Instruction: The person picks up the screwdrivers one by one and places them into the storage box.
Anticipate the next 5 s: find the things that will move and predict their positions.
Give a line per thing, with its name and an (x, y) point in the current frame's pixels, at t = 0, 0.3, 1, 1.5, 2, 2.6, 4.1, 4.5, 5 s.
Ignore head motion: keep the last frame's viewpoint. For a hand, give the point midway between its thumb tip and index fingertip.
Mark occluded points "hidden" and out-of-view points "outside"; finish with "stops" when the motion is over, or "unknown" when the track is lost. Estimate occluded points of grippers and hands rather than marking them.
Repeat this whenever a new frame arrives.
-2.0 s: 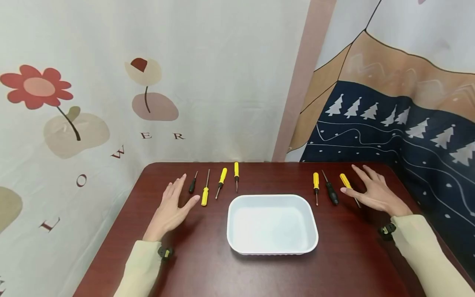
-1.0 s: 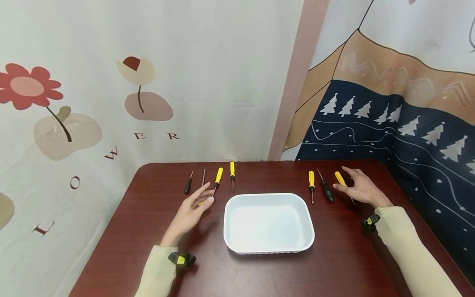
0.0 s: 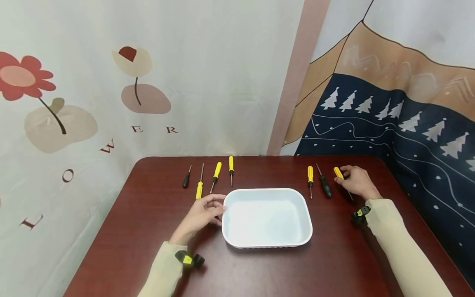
yellow-handled screwdriver with black collar: (340, 175) (340, 175) (338, 173) (335, 171) (330, 168) (323, 167) (299, 170) (296, 173) (290, 177)
right hand: (333, 175) (333, 176) (333, 175) (329, 172) (325, 169) (317, 167) (293, 172) (289, 174) (282, 178)

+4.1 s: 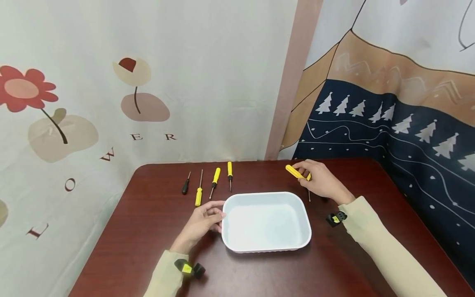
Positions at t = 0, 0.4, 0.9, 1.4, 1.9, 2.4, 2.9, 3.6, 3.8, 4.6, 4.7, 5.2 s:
yellow-handled screwdriver with black collar: (296, 173) (293, 176) (287, 179) (281, 183) (275, 189) (265, 196) (256, 203) (250, 216) (249, 221) (247, 236) (247, 238) (248, 242)
right hand: (290, 175) (286, 177) (280, 181) (274, 185) (268, 191) (258, 198) (248, 206) (241, 218) (240, 222) (238, 237) (238, 239) (237, 245)

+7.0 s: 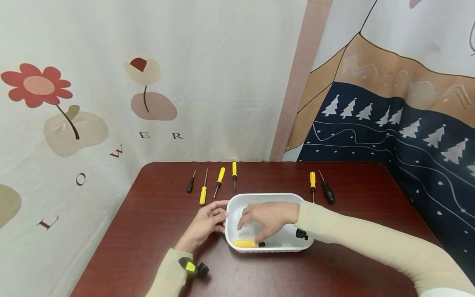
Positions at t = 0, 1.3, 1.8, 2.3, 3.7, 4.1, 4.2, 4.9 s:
right hand: (240, 237) (258, 192) (277, 176) (292, 169) (317, 176) (319, 182) (320, 184) (320, 187)

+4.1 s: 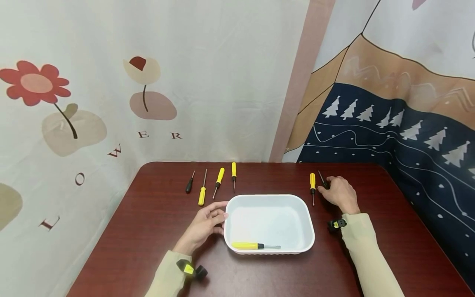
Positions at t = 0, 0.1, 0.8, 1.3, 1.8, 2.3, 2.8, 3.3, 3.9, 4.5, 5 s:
large black-handled screwdriver: (326, 184) (326, 184) (326, 185) (326, 184) (323, 179) (317, 174) (310, 174) (303, 175) (295, 177) (286, 182) (279, 186)
right hand: (319, 184) (320, 186) (320, 188) (320, 186) (317, 180) (311, 176) (304, 175) (296, 176) (290, 178) (280, 185) (274, 189)

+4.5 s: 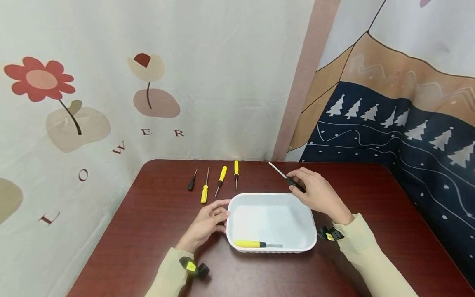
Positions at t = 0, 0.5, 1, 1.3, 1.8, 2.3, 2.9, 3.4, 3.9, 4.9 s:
large black-handled screwdriver: (289, 181) (283, 185) (275, 193) (271, 198) (264, 208) (260, 215) (258, 223) (261, 232) (261, 236) (262, 239)
right hand: (283, 184) (277, 188) (269, 196) (264, 201) (257, 211) (252, 218) (251, 226) (253, 235) (254, 240) (252, 240)

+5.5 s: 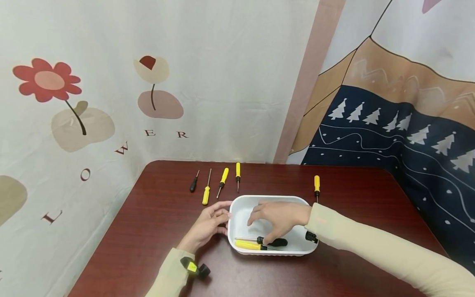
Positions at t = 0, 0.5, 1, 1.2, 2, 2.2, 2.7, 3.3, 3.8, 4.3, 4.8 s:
right hand: (250, 236) (249, 236) (249, 224) (251, 216) (274, 177) (280, 171) (297, 163) (307, 170) (310, 178) (311, 183) (311, 184)

